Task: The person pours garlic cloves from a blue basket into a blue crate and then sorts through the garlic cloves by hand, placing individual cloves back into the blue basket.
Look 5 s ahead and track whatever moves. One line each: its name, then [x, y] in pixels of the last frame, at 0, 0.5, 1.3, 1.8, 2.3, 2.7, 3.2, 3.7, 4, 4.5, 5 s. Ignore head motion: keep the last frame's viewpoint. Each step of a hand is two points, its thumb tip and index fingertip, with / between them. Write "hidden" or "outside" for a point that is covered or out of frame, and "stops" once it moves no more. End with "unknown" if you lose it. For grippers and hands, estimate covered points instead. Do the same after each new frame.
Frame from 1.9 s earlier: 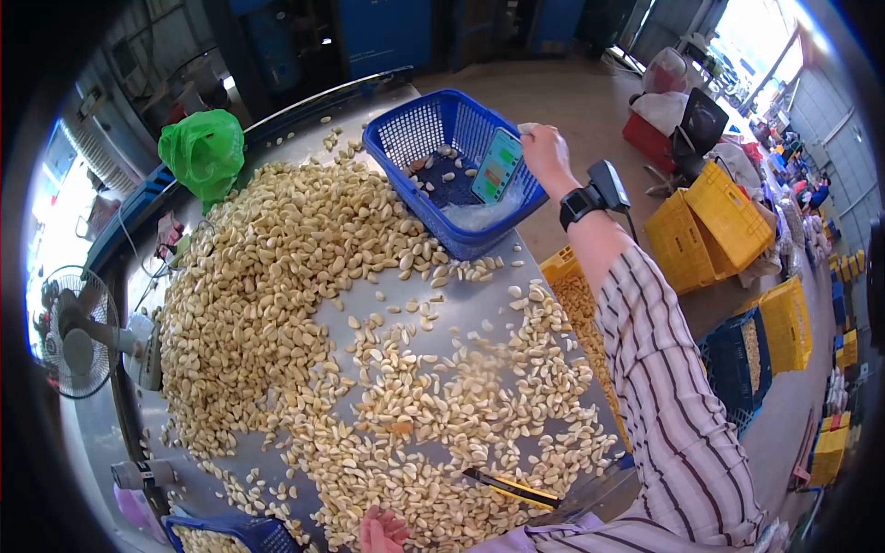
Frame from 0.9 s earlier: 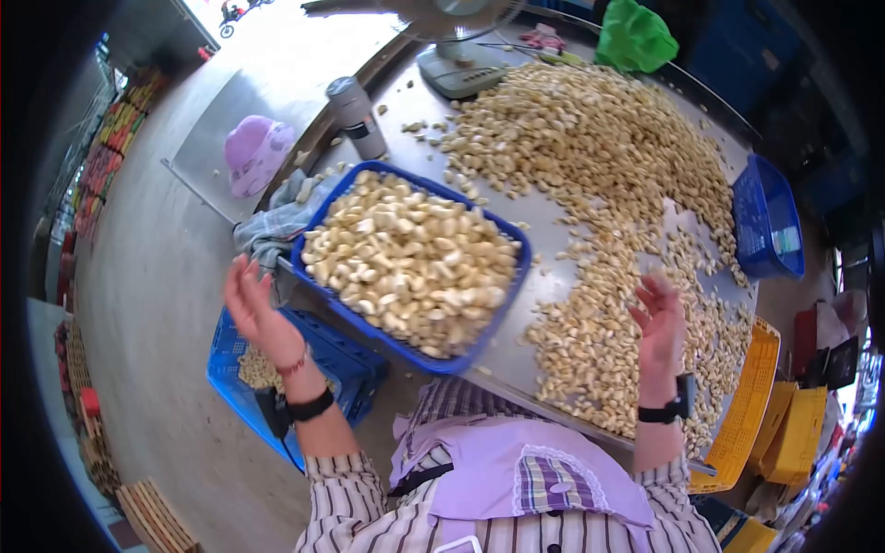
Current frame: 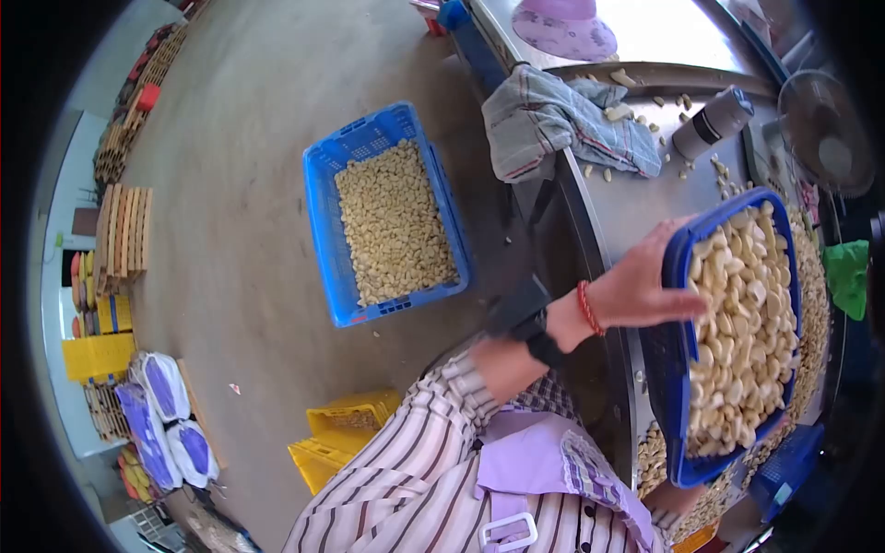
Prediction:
blue plastic basket: [722, 339] [517, 323] [385, 209] [374, 221] [372, 262] [339, 261] [264, 263] [266, 285] [278, 292] [289, 298] [291, 301]
batch of peeled garlic cloves: [740, 329] [562, 314] [380, 206] [384, 226] stops
left hand: [704, 317]/[698, 222] [358, 326]/[412, 240] [330, 238]/[359, 231] [325, 241]/[349, 233] [312, 240]/[339, 241] [275, 265]/[296, 262] [241, 317]/[249, 315] [242, 322]/[248, 321] [253, 326]/[260, 325] [262, 331]/[268, 330] [261, 334]/[267, 333]
right hand: [763, 422]/[739, 379] [753, 389]/[663, 312] [359, 113]/[398, 140] [360, 119]/[388, 146] [428, 198]/[418, 214] [376, 237]/[381, 231] [274, 289]/[294, 267] [376, 262]/[381, 258] [383, 256]/[388, 257] [389, 259]/[391, 258] [362, 262]/[366, 261]

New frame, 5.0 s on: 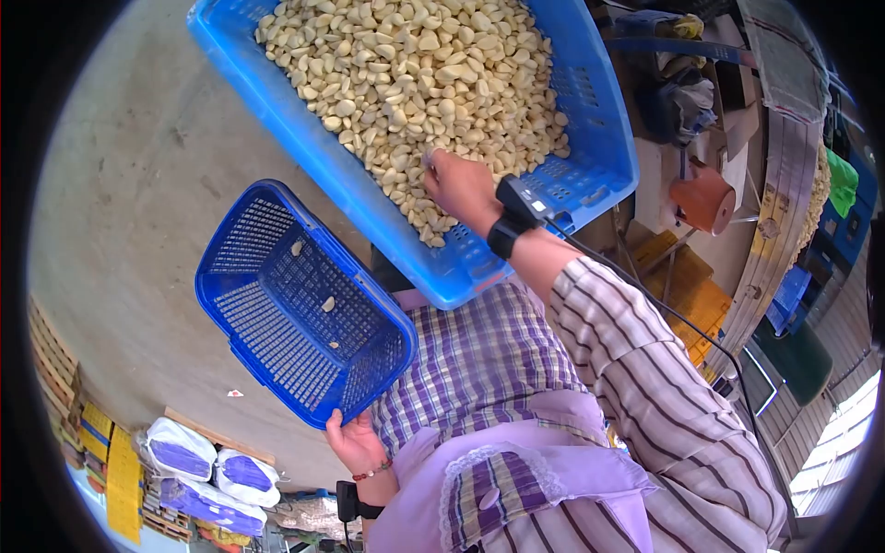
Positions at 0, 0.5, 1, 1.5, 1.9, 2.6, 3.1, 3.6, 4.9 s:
blue plastic basket: [303, 304] [308, 301] [290, 287] [307, 293] [307, 292] [307, 291] [312, 291] [311, 292] [294, 290]
left hand: [333, 412]/[328, 394] [331, 410]/[326, 393] [334, 408]/[325, 387] [339, 406]/[334, 387] [344, 403]/[342, 385] [348, 406]/[339, 383] [351, 406]/[342, 382] [350, 406]/[341, 382] [323, 407]/[314, 386]
right hand: [430, 174]/[434, 168] [413, 164]/[418, 161] [361, 333]/[330, 317] [504, 105]/[513, 94] [470, 167]/[465, 144] [434, 158]/[433, 148] [561, 185]/[554, 172] [434, 128]/[436, 118] [379, 200]/[375, 196]

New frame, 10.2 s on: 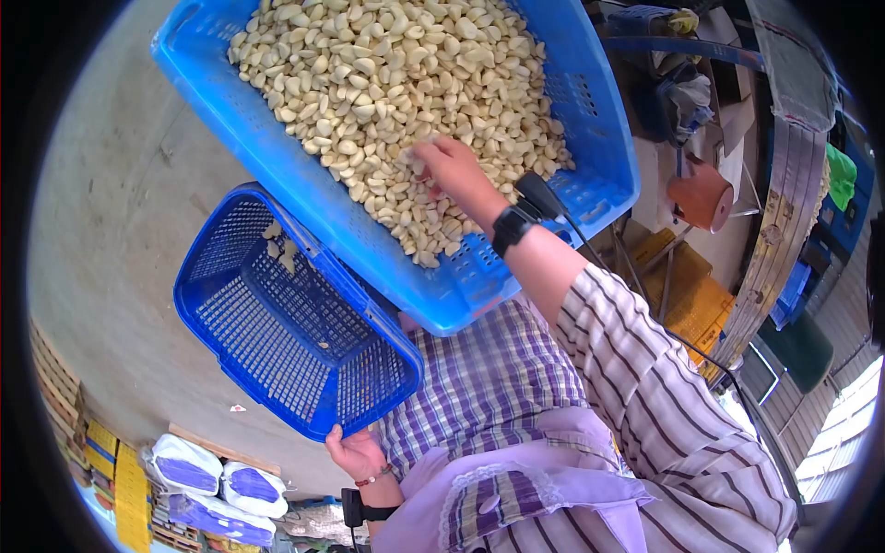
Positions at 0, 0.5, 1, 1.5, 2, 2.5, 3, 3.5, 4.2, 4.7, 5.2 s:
blue plastic basket: [296, 314] [297, 315] [279, 325] [255, 314] [681, 272] [652, 279] [646, 281] [642, 284] [636, 288] stops
left hand: [334, 428]/[325, 405] [334, 428]/[326, 406] [327, 437]/[317, 413] [325, 505]/[295, 465] [513, 199]/[490, 161] [415, 89]/[401, 78] [434, 72]/[398, 65] [423, 69]/[411, 87] [556, 142]/[544, 139] [440, 151]/[428, 154] [546, 180]/[535, 156]
right hand: [413, 148]/[416, 163] [387, 153]/[404, 155] [338, 329]/[319, 308] [585, 424]/[630, 279] [708, 333]/[704, 312] [686, 335]/[680, 317] [679, 337]/[675, 319] unknown

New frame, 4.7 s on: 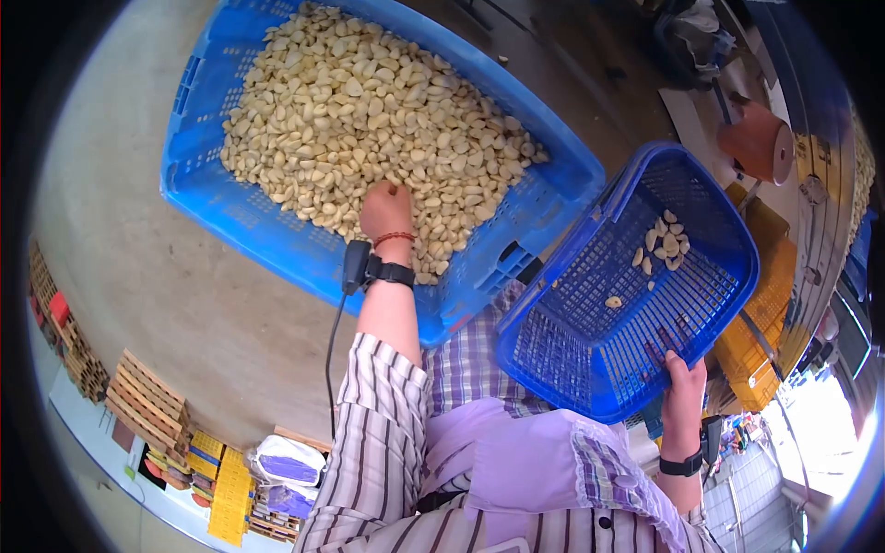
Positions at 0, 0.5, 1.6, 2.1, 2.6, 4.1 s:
left hand: [402, 189]/[394, 194] [439, 215]/[427, 193] [457, 160]/[449, 162] [462, 167]/[452, 165] [505, 287]/[528, 254] [388, 155]/[382, 154]

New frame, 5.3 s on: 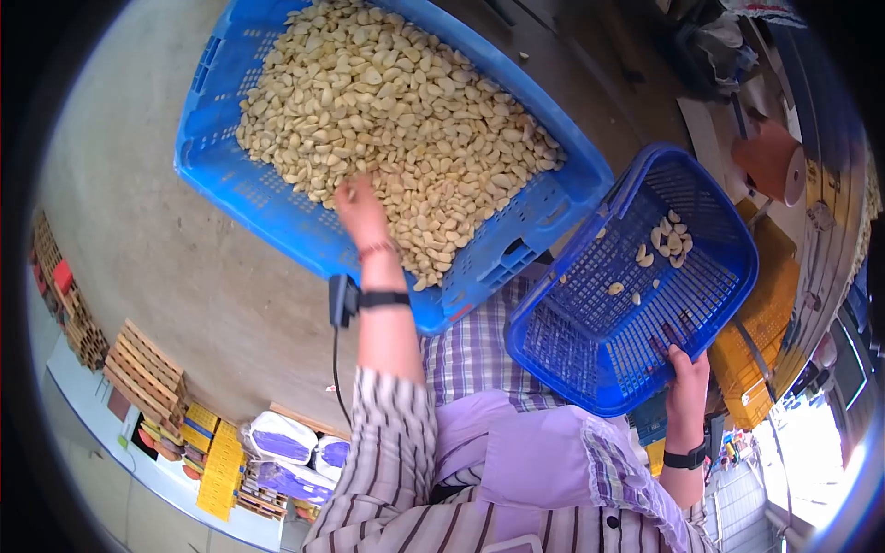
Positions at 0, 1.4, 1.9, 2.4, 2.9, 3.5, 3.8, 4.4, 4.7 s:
blue plastic basket: [636, 283] [643, 281] [629, 298] [633, 303] [628, 298] [631, 299] [637, 295] [623, 297] [626, 294]
left hand: [366, 175]/[353, 176] [400, 156]/[394, 151] [466, 201]/[468, 195] [443, 206]/[442, 203] [451, 227]/[443, 222] [476, 184]/[465, 184] [597, 312]/[599, 290] [430, 220]/[421, 215] [438, 227]/[427, 219]
right hand: [675, 347]/[676, 324] [682, 343]/[685, 319] [662, 364]/[667, 342] [666, 376]/[670, 354] [665, 370]/[668, 348] [666, 367]/[671, 344] [662, 364]/[666, 343] stops

